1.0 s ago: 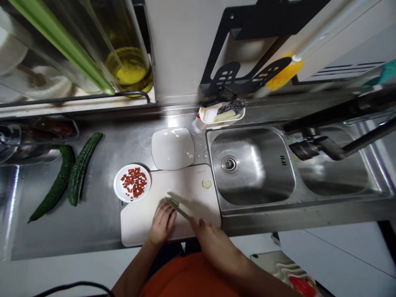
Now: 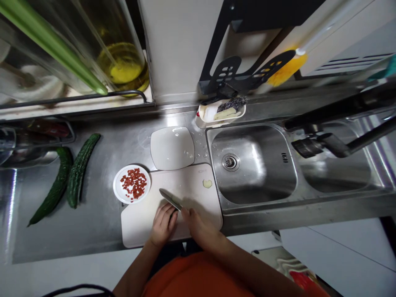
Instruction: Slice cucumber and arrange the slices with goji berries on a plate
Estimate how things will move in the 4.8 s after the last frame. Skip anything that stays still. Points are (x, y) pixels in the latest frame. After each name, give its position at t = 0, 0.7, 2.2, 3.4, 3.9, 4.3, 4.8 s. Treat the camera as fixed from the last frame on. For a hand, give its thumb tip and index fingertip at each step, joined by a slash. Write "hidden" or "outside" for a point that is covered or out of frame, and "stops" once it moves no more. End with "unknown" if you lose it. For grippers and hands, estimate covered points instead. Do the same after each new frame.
kitchen knife: (174, 202) (182, 203) (187, 213) (187, 219) (186, 217) (183, 214) (179, 208)
cut cucumber piece: (171, 207) (172, 208) (167, 214) (173, 207) stops
right hand: (192, 216)/(186, 214) (203, 222)/(191, 214) (214, 234)/(197, 218) (216, 241)/(197, 226) (213, 235)/(197, 229) (208, 231)/(194, 225) (199, 225)/(189, 220)

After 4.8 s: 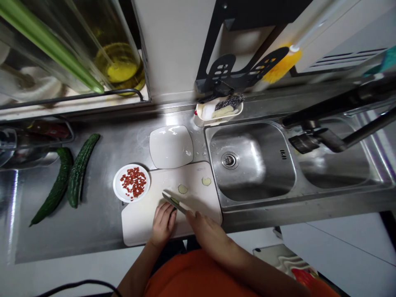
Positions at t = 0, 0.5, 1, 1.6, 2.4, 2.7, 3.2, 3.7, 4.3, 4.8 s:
kitchen knife: (178, 205) (174, 200) (180, 203) (186, 215) (186, 214) (184, 213) (179, 206) (175, 200) (180, 200) (183, 213)
right hand: (198, 221)/(189, 217) (192, 215)/(184, 213) (204, 223)/(191, 215) (214, 235)/(197, 227) (211, 231)/(196, 226) (206, 227)/(195, 224) (199, 222)/(190, 217) (193, 215)/(184, 212) (206, 220)/(185, 200) (209, 235)/(192, 219)

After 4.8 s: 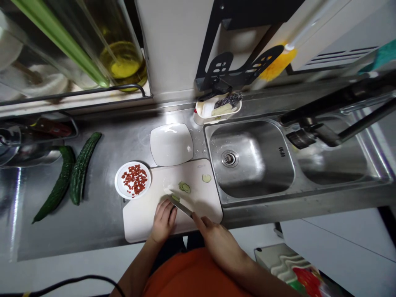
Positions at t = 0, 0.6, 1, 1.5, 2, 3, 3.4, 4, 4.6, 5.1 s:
kitchen knife: (184, 209) (185, 210) (185, 209) (184, 208) (179, 203) (173, 196) (182, 205) (186, 210) (185, 208) (182, 206)
right hand: (210, 229)/(192, 214) (214, 231)/(194, 216) (214, 230)/(194, 216) (208, 222)/(194, 217) (201, 219)/(189, 213) (192, 210)/(184, 208) (208, 224)/(194, 215) (214, 230)/(198, 223) (212, 226)/(197, 223) (206, 221)/(193, 218)

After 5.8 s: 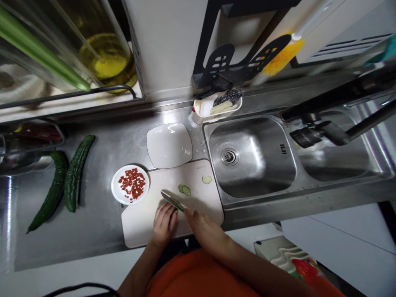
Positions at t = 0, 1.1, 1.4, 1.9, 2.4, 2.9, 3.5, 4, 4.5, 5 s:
kitchen knife: (176, 203) (179, 197) (189, 205) (183, 206) (184, 215) (184, 214) (182, 212) (179, 209) (176, 204) (172, 201)
left hand: (174, 214)/(176, 207) (181, 217)/(183, 208) (184, 198)/(185, 193) (173, 215)/(173, 207) stops
right hand: (195, 218)/(187, 215) (204, 218)/(187, 202) (206, 221)/(191, 205) (211, 231)/(194, 215) (215, 237)/(195, 223) (216, 237)/(196, 225) (209, 228)/(195, 224) (204, 225)/(191, 219) (196, 219)/(187, 217) (192, 215)/(184, 213)

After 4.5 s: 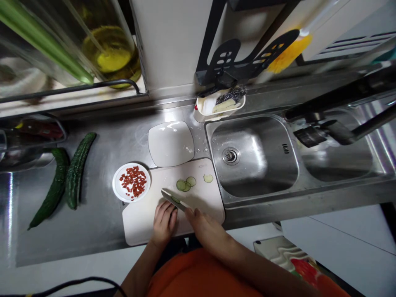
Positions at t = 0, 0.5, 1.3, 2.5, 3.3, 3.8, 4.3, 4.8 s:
kitchen knife: (178, 202) (174, 199) (186, 213) (184, 211) (179, 205) (176, 201) (178, 199) (186, 214)
right hand: (197, 218)/(188, 215) (193, 214)/(186, 212) (214, 232)/(199, 225) (209, 227)/(196, 223) (201, 221)/(190, 215) (195, 215)/(189, 213) (200, 218)/(189, 211) (216, 235)/(200, 227)

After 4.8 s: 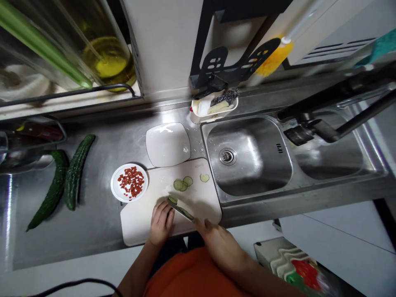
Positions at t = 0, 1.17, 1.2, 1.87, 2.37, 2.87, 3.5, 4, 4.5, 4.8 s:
kitchen knife: (183, 212) (181, 209) (181, 209) (177, 204) (174, 202) (172, 199) (173, 200) (179, 200) (188, 201) (192, 209)
cut cucumber piece: (170, 203) (169, 202) (169, 202) (169, 203) (168, 204) (168, 205) (145, 219) (129, 224) (127, 229) (127, 229)
left hand: (171, 212)/(173, 206) (171, 212)/(173, 206) (172, 212)/(173, 206) (171, 212)/(173, 205) (172, 212)/(173, 205) (172, 212)/(174, 205) (150, 221)/(146, 212) (140, 223)/(135, 217) (187, 210)/(187, 197) (178, 202)/(181, 194)
right hand: (212, 232)/(196, 225) (206, 225)/(193, 222) (205, 224)/(193, 222) (199, 220)/(189, 218) (194, 216)/(187, 215) (190, 213)/(182, 211) (194, 216)/(184, 210) (199, 211)/(189, 201) (200, 212)/(192, 206) (212, 224)/(198, 213)

